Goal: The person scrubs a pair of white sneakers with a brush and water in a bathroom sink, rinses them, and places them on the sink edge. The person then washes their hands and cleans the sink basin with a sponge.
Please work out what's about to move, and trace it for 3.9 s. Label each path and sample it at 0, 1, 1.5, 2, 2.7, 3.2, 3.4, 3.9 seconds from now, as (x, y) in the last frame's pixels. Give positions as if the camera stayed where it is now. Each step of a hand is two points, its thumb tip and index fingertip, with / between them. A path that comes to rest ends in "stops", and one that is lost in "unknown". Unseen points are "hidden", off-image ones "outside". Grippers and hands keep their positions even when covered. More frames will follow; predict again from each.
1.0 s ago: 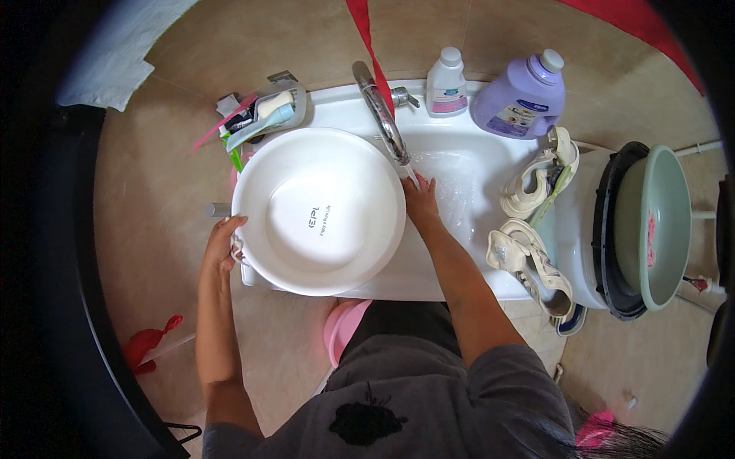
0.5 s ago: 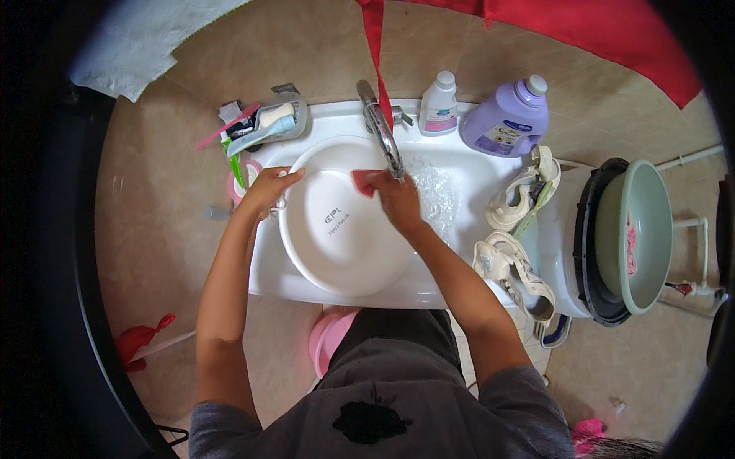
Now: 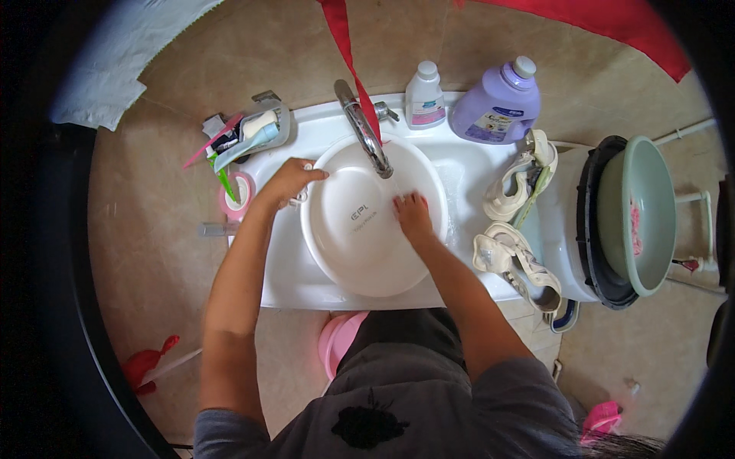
red scouring sponge: (418, 204) (404, 172) (396, 155) (408, 242) (341, 252) (404, 143) (438, 177) (347, 254)
left hand: (329, 173)/(325, 173) (325, 176)/(322, 177) (326, 180)/(327, 184) (322, 177)/(319, 178) (319, 178)/(312, 173) (317, 182)/(309, 177) (318, 182)/(310, 177) (310, 188)/(301, 183)
right hand: (397, 212)/(396, 203) (397, 236)/(402, 230) (394, 153)/(393, 146) (409, 244)/(409, 238) (337, 253)/(337, 256) (405, 147)/(407, 142) (439, 184)/(440, 177) (346, 256)/(347, 256)

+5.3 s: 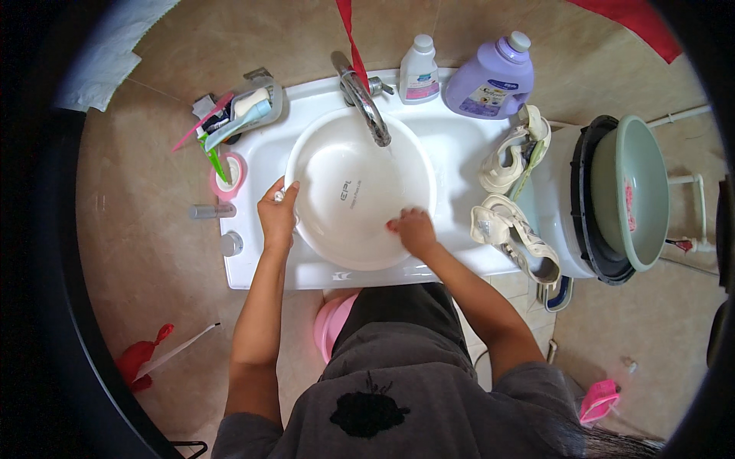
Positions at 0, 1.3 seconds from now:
red scouring sponge: (396, 225) (435, 178)
left hand: (297, 184)/(292, 177) (312, 197)/(301, 170)
right hand: (398, 229)/(397, 228) (422, 201)/(427, 184)

